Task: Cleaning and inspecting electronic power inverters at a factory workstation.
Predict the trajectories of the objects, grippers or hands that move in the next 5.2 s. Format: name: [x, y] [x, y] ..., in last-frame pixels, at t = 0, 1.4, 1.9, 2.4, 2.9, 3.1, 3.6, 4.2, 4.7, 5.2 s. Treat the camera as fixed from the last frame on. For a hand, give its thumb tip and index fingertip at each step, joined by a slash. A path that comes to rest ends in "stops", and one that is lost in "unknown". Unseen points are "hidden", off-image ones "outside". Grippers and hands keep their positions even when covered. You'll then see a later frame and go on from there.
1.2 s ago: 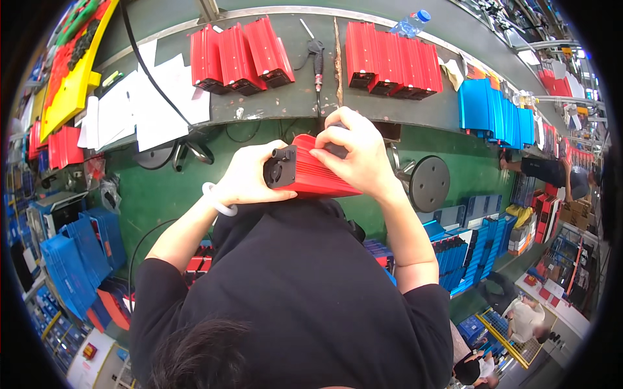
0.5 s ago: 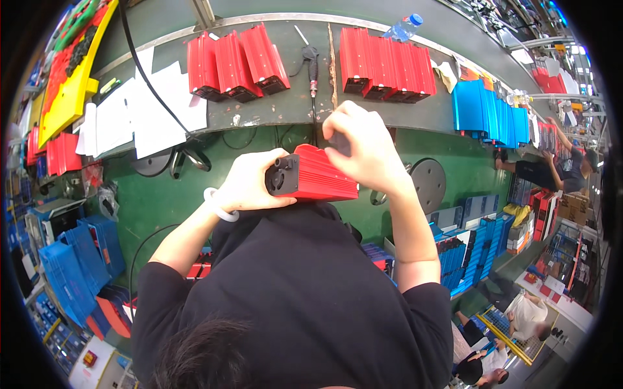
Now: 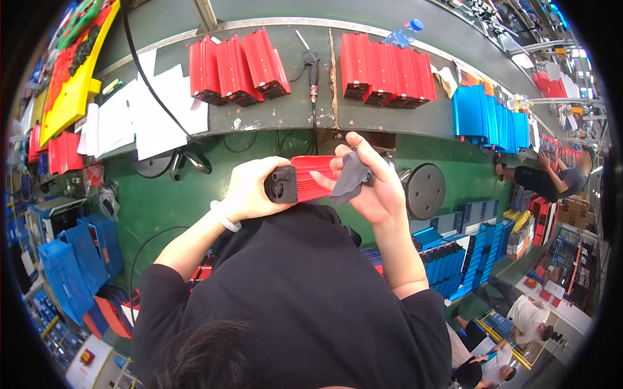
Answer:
red power inverter: [302, 180] [303, 159] [311, 158] [312, 150] [309, 152] [301, 155] [317, 119] [328, 105] [353, 140] [353, 144]
dark gray cleaning cloth: [350, 177] [350, 173] [373, 160] [387, 153] [392, 150] [394, 149] [398, 147] [408, 167] [418, 189] [407, 183]
left hand: [293, 200]/[290, 166] [287, 174]/[289, 150] [294, 175]/[291, 144] [292, 177]/[282, 141] [286, 174]/[277, 140] [276, 171]/[273, 132] [283, 101]/[294, 97] [309, 93]/[330, 104] [320, 114]/[342, 125] [313, 111]/[331, 123]
right hand: [362, 148]/[352, 138] [364, 150]/[361, 145] [393, 144]/[382, 133] [394, 140]/[399, 132] [352, 143]/[349, 133] [353, 149]/[347, 142] [399, 149]/[399, 142] [423, 162]/[418, 163] [429, 170]/[430, 166] [432, 168]/[404, 149]

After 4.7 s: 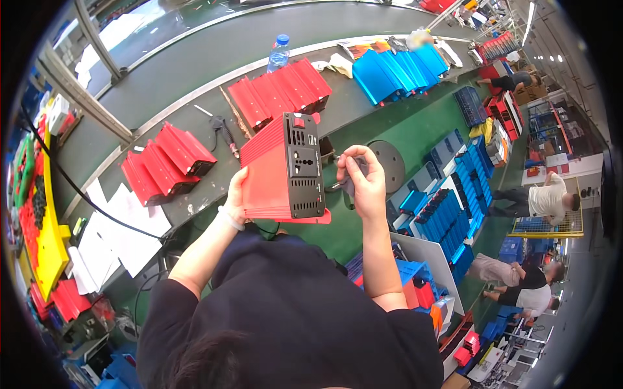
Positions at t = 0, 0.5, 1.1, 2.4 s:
red power inverter: [282, 170] [278, 175] [281, 174] [273, 185]
dark gray cleaning cloth: [349, 178] [335, 180] hidden hidden
left hand: [244, 167]/[267, 164] [237, 167]/[258, 167] [224, 149]/[258, 165] [235, 185]/[246, 187]
right hand: [348, 158]/[347, 154] [345, 156]/[318, 155] [316, 168]/[302, 167] [307, 168]/[290, 169]

